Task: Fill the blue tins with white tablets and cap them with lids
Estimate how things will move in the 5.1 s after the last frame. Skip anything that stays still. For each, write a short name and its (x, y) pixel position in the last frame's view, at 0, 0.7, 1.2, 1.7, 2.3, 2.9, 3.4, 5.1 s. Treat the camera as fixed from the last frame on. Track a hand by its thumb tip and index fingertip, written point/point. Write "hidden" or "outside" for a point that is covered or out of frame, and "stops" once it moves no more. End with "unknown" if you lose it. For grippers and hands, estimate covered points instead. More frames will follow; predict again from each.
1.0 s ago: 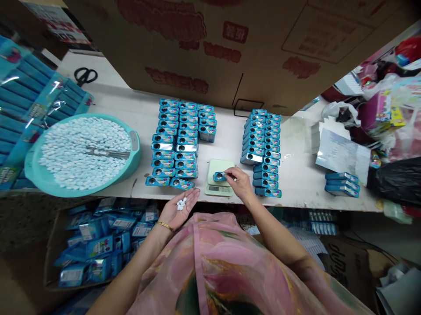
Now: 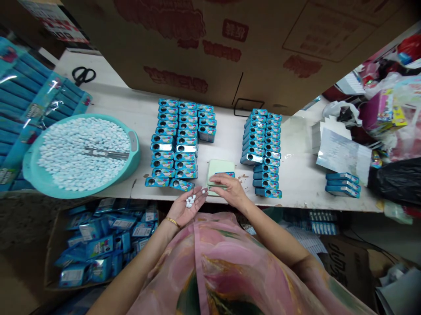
blue tin: (227, 175) (205, 139) stops
blue tin: (251, 158) (251, 158) (249, 161) (221, 175) stops
handful of white tablets: (191, 201) (173, 205) (181, 204) (185, 208) (180, 208) (183, 205) (190, 206) (183, 216)
left hand: (193, 191)/(200, 187) (174, 197)/(179, 189) (184, 196)/(189, 189) (186, 198)/(192, 195) (181, 199)/(187, 193) (183, 196)/(189, 192) (194, 194)/(201, 192) (187, 202)/(197, 198)
right hand: (214, 186)/(211, 179) (213, 143)/(206, 136) (254, 163)/(250, 162) (224, 184)/(219, 178) (238, 181)/(242, 170) (232, 181)/(235, 167) (199, 210)/(193, 204) (186, 222)/(186, 216)

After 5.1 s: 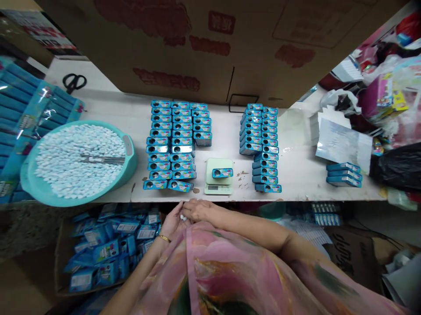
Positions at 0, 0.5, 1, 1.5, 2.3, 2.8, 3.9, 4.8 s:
blue tin: (222, 172) (222, 172) (222, 172) (220, 171) (201, 144) stops
blue tin: (250, 148) (250, 148) (250, 148) (250, 148) (248, 147) (216, 175) (221, 175) (210, 182)
handful of white tablets: (183, 216) (189, 211) (185, 206) (165, 211) (169, 210) (179, 209) hidden hidden
left hand: (185, 202)/(195, 197) (192, 198)/(196, 196) (185, 197)/(193, 192) (164, 202)/(171, 195) (167, 201)/(174, 194) (180, 200)/(186, 193) (206, 185)/(207, 182) (200, 175)/(206, 175)
right hand: (186, 222)/(185, 217) (195, 207)/(193, 207) (227, 168)/(223, 167) (225, 176)/(221, 166) (249, 151)/(248, 150) (211, 186)/(208, 184) (234, 206)/(230, 204) (212, 191)/(200, 185)

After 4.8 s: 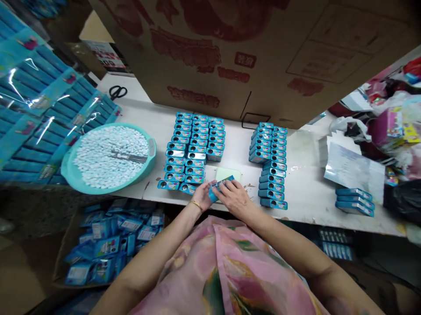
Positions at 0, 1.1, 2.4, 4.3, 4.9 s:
blue tin: (221, 188) (229, 188) (212, 161) stops
blue tin: (259, 157) (259, 157) (259, 157) (258, 156) (245, 179)
handful of white tablets: hidden (217, 189) (195, 205) hidden (199, 221)
left hand: (211, 182)/(216, 182) (218, 180)/(222, 180) (195, 199)/(199, 195) (228, 189)/(225, 185) (204, 213)/(206, 209)
right hand: (222, 197)/(211, 190) (236, 192)/(232, 183) (255, 186)/(257, 181) (261, 159)/(259, 156) (252, 182)/(247, 181)

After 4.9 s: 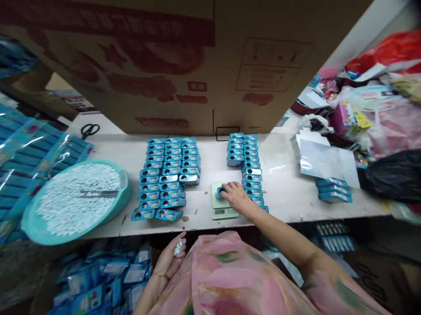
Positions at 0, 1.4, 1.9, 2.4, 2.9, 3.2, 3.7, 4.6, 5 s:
handful of white tablets: (178, 249) hidden hidden (197, 226) (201, 246) (199, 261) (202, 262) (200, 236) (202, 249)

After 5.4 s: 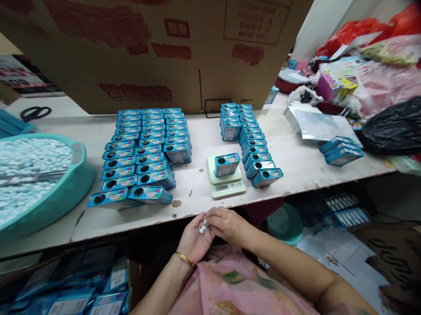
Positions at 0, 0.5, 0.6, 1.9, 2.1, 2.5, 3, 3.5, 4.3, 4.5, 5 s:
blue tin: (227, 164) (227, 164) (227, 164) (227, 164) (227, 164) (227, 164) (227, 164) (227, 164) (185, 158) (179, 161) (180, 161)
blue tin: (231, 130) (231, 130) (231, 130) (231, 130) (231, 130) (231, 130) (231, 130) (231, 130) (231, 130) (231, 130) (223, 143)
handful of white tablets: (203, 227) (202, 217) (201, 219) hidden hidden (208, 226) (210, 228) (212, 230) (184, 234) (181, 236) (185, 233)
left hand: (206, 213)/(211, 210) (204, 204)/(212, 198) (203, 206)/(212, 199) (208, 215)/(219, 213) (209, 214)/(219, 212) (207, 215)/(216, 214) (209, 217)/(216, 216) (212, 218)/(216, 220) (185, 223)/(189, 221) (181, 223)/(185, 222) (185, 222)/(189, 219)
right hand: (211, 228)/(205, 226) (223, 161)/(217, 161) (224, 159)/(218, 159) (209, 238)/(204, 239) (211, 236)/(206, 235) (226, 167)/(220, 165) (207, 240)/(204, 240) (220, 226)/(213, 226) (192, 159)/(186, 150) (188, 153)/(186, 148) (228, 141)/(225, 142)

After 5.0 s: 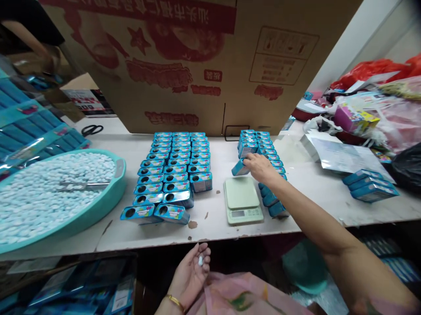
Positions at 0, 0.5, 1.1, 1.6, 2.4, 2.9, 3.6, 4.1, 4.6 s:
blue tin: (241, 167) (242, 193) stops
handful of white tablets: hidden hidden hidden hidden hidden (8, 212) (183, 261) (220, 259) (225, 231)
left hand: (202, 247)/(206, 245) (212, 241)/(222, 234) (213, 245)/(224, 240) (167, 239)/(176, 231) (82, 200)/(63, 200) outside/(16, 198) (185, 238)/(187, 237) (223, 239)/(230, 240) (224, 218)/(227, 216)
right hand: (248, 167)/(245, 168) (224, 256)/(220, 251) (220, 281)/(219, 282) (246, 196)/(239, 195) unknown

